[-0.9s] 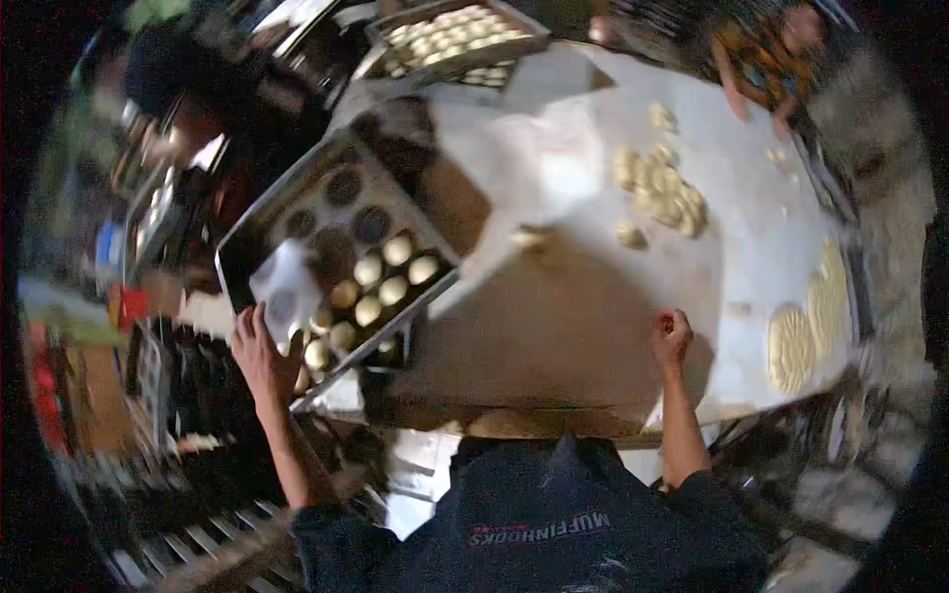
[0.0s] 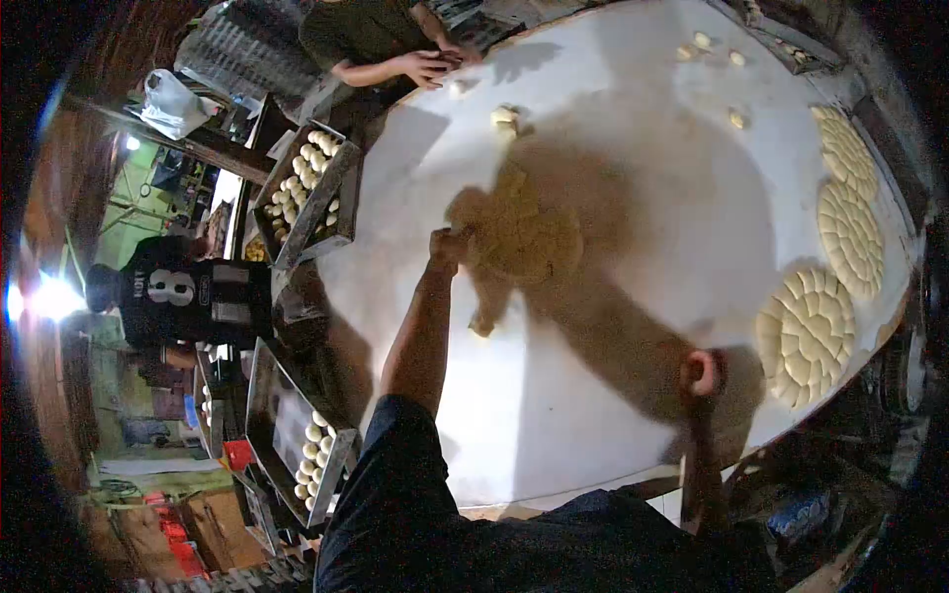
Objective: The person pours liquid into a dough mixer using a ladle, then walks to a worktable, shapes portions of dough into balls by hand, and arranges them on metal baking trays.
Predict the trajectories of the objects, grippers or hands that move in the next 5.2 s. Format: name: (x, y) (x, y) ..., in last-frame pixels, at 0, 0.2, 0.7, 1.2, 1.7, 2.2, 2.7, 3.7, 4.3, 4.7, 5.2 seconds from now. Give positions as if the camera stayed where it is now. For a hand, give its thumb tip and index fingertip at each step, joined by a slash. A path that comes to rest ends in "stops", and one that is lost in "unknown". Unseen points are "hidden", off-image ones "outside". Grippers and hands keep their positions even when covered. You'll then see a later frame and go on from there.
pale dough portion: (469, 237) (452, 273) (431, 443) (382, 581) (401, 561) (399, 500) hidden hidden (296, 415) (298, 417) (278, 451)
pale dough portion: hidden hidden (443, 411) (388, 541) (450, 511) (523, 440) (515, 440) (500, 440) (308, 404) (312, 395) (312, 395)
small dough lump: hidden hidden hidden (468, 448) (551, 358) (551, 358) (551, 358) (551, 358) (551, 358) (551, 358) (540, 371)
irregular dough clump: hidden (463, 242) (405, 381) stops
left hand: (461, 226)/(465, 231) (454, 273)/(458, 271) (434, 426)/(442, 422) (384, 563)/(382, 549) (409, 553)/(398, 543) (395, 495)/(396, 492) (471, 444)/(455, 436) (448, 459)/(447, 443) (303, 415)/(294, 403) (303, 418)/(294, 401) (347, 497)/(335, 491)
right hand: (690, 358)/(695, 355) (695, 318)/(699, 317) (603, 361)/(598, 344) (440, 486)/(434, 473) (426, 536)/(426, 520) (511, 457)/(517, 445) (495, 461)/(495, 454) (470, 443)/(470, 438) (282, 423)/(275, 408) (347, 421)/(338, 405) (529, 387)/(528, 367)

